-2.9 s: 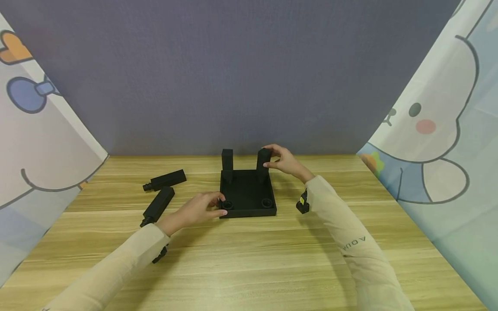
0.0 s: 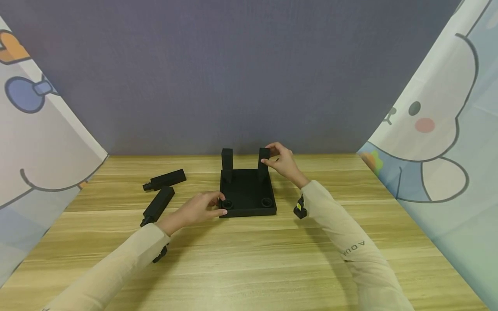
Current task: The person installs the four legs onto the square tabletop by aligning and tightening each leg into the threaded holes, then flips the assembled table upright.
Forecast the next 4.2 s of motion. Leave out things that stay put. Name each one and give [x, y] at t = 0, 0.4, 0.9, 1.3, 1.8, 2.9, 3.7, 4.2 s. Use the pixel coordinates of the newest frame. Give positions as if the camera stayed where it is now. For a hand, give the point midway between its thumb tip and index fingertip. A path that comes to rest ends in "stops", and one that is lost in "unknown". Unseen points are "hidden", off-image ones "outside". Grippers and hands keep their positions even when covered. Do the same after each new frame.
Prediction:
left hand: [224, 210] [223, 210] [223, 210] [222, 209] [205, 195] [168, 190] [164, 194] [164, 194]

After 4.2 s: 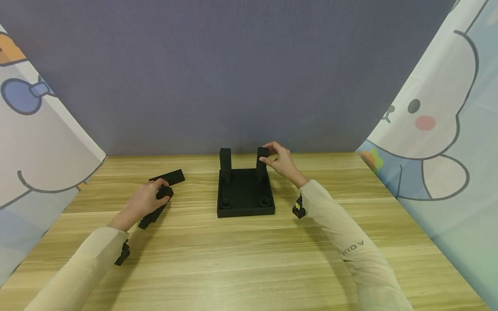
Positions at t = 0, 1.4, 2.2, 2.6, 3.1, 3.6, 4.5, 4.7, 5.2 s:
black square table leg: [156, 207] [164, 197] [182, 185] [195, 182] [214, 180] [233, 181] [263, 185] stops
left hand: [162, 195] [168, 183] [180, 173] [192, 170] [212, 172] [232, 173] [264, 177] stops

